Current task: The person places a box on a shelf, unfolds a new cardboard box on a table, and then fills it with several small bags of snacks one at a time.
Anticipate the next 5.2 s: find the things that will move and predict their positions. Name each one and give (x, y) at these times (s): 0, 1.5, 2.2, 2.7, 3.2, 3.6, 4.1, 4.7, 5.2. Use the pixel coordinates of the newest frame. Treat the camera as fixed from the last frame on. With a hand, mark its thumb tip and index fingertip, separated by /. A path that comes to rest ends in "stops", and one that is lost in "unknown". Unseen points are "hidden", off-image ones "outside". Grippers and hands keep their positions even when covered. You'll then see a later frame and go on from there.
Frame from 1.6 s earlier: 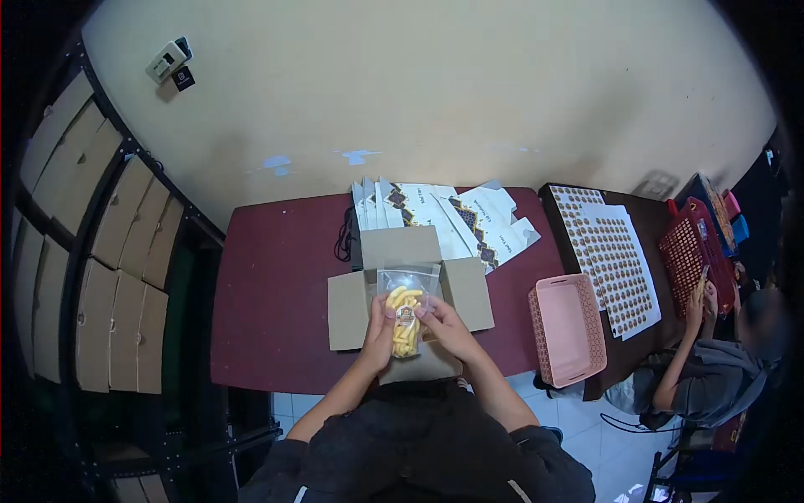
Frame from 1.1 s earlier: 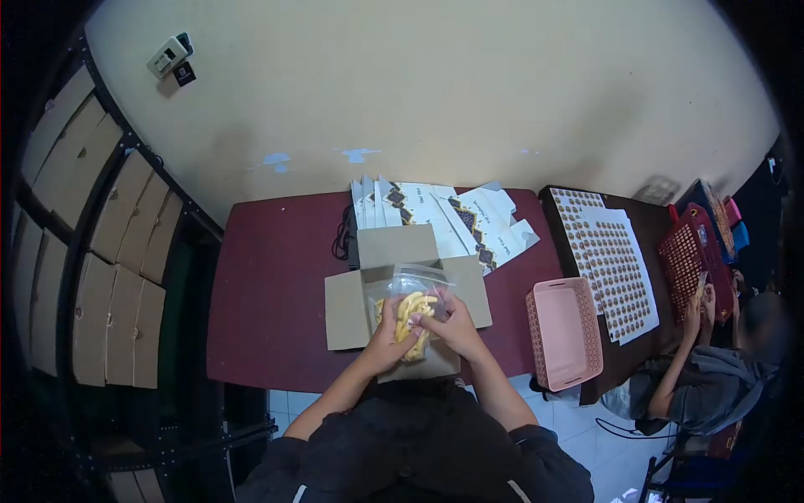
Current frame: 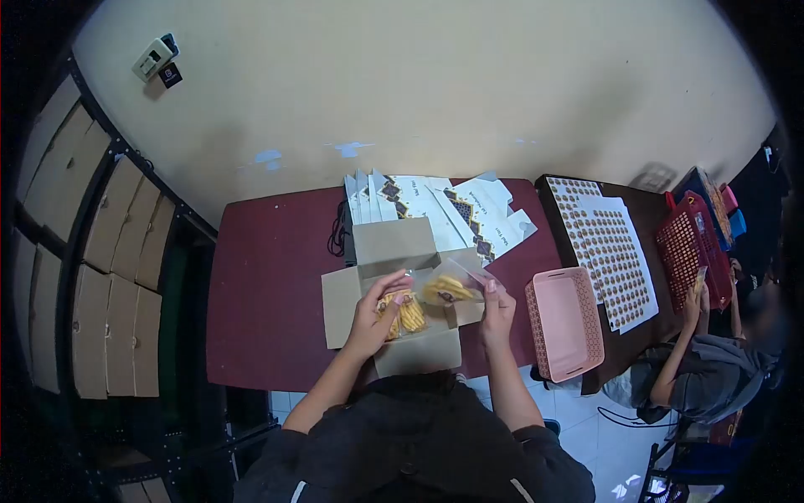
clear bag of yellow snack sticks: (452, 285) (393, 337) (386, 334) (401, 317) (396, 306) (401, 309) (470, 289) (454, 298) (422, 303)
clear bag of yellow snack sticks: (411, 312) hidden hidden hidden hidden hidden (402, 299) stops
left hand: (404, 299)/(408, 276) (391, 311)/(391, 292) (380, 307)/(382, 302) (385, 313)/(389, 288) (392, 306)/(397, 294) (391, 305)/(401, 296) (413, 320)/(423, 313) (414, 325)/(422, 320) (409, 322)/(415, 315)
right hand: (482, 286)/(466, 282) (412, 311)/(404, 300) (404, 309)/(395, 306) (422, 297)/(411, 299) (417, 302)/(419, 280) (414, 305)/(409, 301) (484, 285)/(482, 276) (462, 292)/(475, 277) (432, 294)/(432, 279)

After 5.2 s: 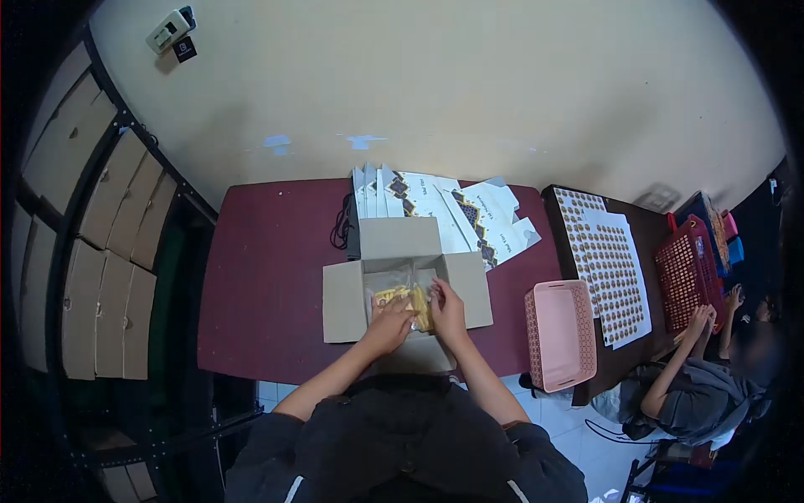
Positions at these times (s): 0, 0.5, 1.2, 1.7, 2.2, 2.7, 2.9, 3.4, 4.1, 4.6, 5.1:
left hand: (409, 322)/(415, 315) (402, 327)/(405, 313) (397, 322)/(397, 300) (402, 323)/(399, 304) (399, 324)/(406, 309) (385, 326)/(384, 309) (391, 327)/(394, 304) (404, 334)/(408, 301) (406, 333)/(403, 297) (405, 336)/(401, 299) (407, 329)/(393, 300)
right hand: (435, 295)/(435, 280) (433, 305)/(434, 296) (410, 310)/(417, 308) (425, 302)/(426, 306) (420, 309)/(425, 307) (395, 309)/(394, 303) (403, 309)/(401, 291) (422, 317)/(424, 298) (418, 322)/(416, 294) (419, 322)/(410, 299) (418, 322)/(411, 299)

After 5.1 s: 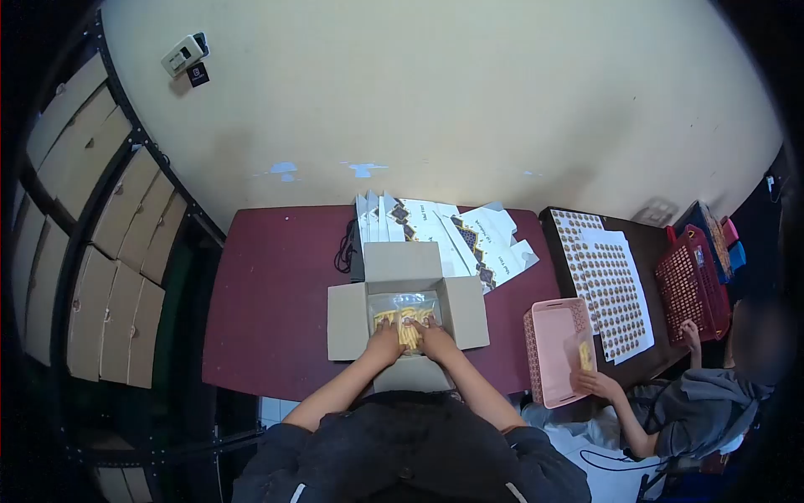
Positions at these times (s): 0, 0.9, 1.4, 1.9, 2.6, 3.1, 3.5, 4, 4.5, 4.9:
clear bag of yellow snack sticks: (425, 318) (436, 335) (436, 335) (436, 335) (436, 335) (436, 335) hidden hidden hidden hidden
clear bag of yellow snack sticks: (583, 353) (583, 353) (583, 353) (563, 368) (562, 341) (512, 327) (458, 327) (442, 337) (450, 324) (442, 341)
left hand: (407, 349)/(394, 321) (409, 381)/(400, 367) (553, 366)/(559, 359) (563, 370)/(557, 367) (562, 340)/(558, 331) (509, 328)/(505, 321) (453, 327)/(450, 316) (442, 353)/(434, 325) (450, 341)/(437, 306) (441, 310)/(442, 308)
right hand: (418, 342)/(411, 320) (441, 347)/(440, 332) (567, 361)/(567, 352) (569, 375)/(574, 365) (571, 345)/(564, 341) (519, 331)/(512, 329) (471, 330)/(465, 334) (452, 329)/(445, 331) (462, 314)/(453, 311) (461, 313)/(448, 313)

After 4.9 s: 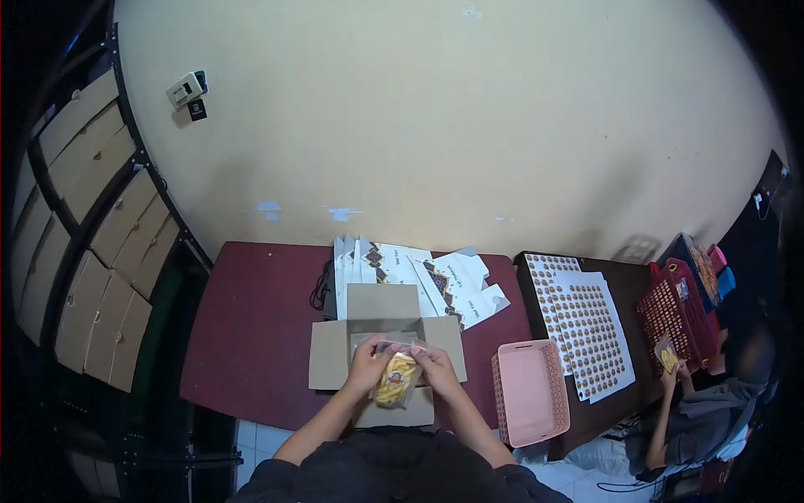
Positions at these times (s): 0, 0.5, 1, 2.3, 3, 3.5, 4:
clear bag of yellow snack sticks: (397, 376) (408, 364) (400, 373) (402, 368) (414, 375) stops
left hand: (397, 347)/(399, 345) (414, 363)/(404, 334) (388, 357)/(403, 358) (405, 365)/(402, 346) (421, 396)/(418, 365) (417, 393)/(407, 356) (388, 354)/(395, 344)
right hand: (416, 350)/(405, 350) (413, 353)/(411, 333) (417, 354)/(406, 353) (416, 360)/(408, 345) (416, 380)/(410, 359) (430, 353)/(421, 346) (435, 355)/(422, 351)

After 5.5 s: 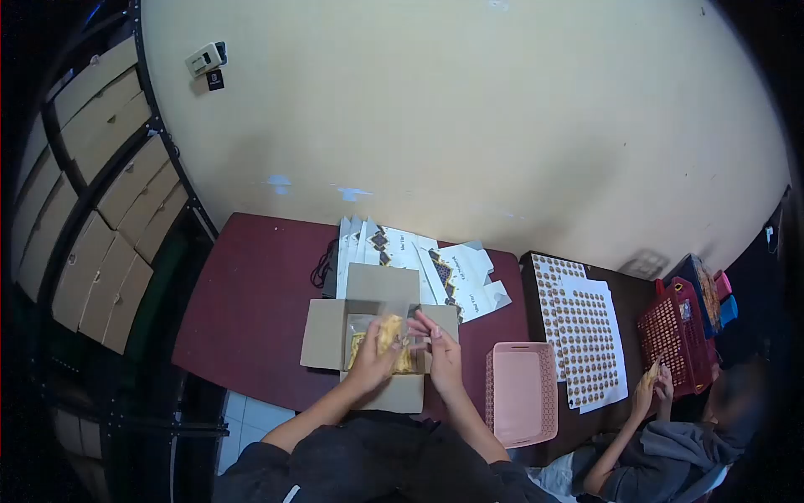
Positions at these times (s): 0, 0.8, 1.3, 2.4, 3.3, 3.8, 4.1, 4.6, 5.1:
clear bag of yellow snack sticks: (394, 332) (397, 357) (395, 361) (387, 381) (398, 359) (390, 381) (414, 354) (391, 351) (398, 359)
left hand: (399, 347)/(391, 319) (402, 366)/(401, 337) (402, 373)/(400, 334) (385, 362)/(391, 353) (396, 355)/(399, 336) (384, 360)/(403, 349) (400, 364)/(400, 331) (391, 346)/(389, 331) (403, 364)/(398, 334)
right hand: (427, 330)/(418, 318) (410, 348)/(402, 340) (412, 347)/(409, 335) (410, 365)/(401, 359) (410, 342)/(411, 328) (416, 356)/(406, 355) (443, 333)/(435, 328) (407, 345)/(410, 328) (403, 348)/(404, 333)

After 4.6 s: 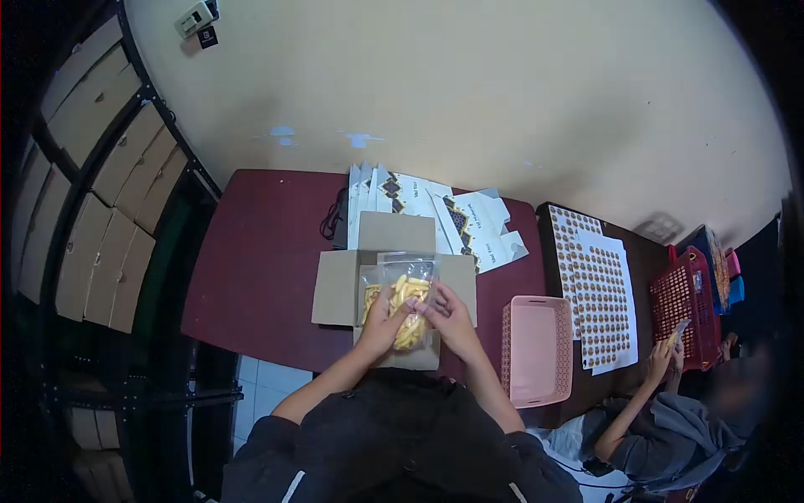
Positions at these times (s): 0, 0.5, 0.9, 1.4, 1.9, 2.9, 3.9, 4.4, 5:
clear bag of yellow snack sticks: (410, 306) (417, 314) (422, 313) (406, 302) (400, 318) (416, 314) (394, 281) (401, 273) (402, 260)
open brown cardboard box: (394, 288) (394, 288) (394, 288) (394, 288) (394, 288) (394, 288) (394, 288) (400, 287) (404, 272)
left hand: (410, 300)/(407, 284) (424, 320)/(417, 287) (413, 331)/(413, 293) (373, 288)/(366, 287) (382, 305)/(379, 298) (388, 318)/(389, 299) (384, 304)/(367, 276) (380, 292)/(360, 265) (384, 279)/(369, 251)
right hand: (427, 299)/(429, 280) (424, 302)/(424, 286) (461, 299)/(458, 303) (445, 307)/(441, 306) (429, 336)/(431, 334) (440, 310)/(439, 302) (407, 294)/(413, 276) (423, 290)/(431, 272) (424, 275)/(434, 258)

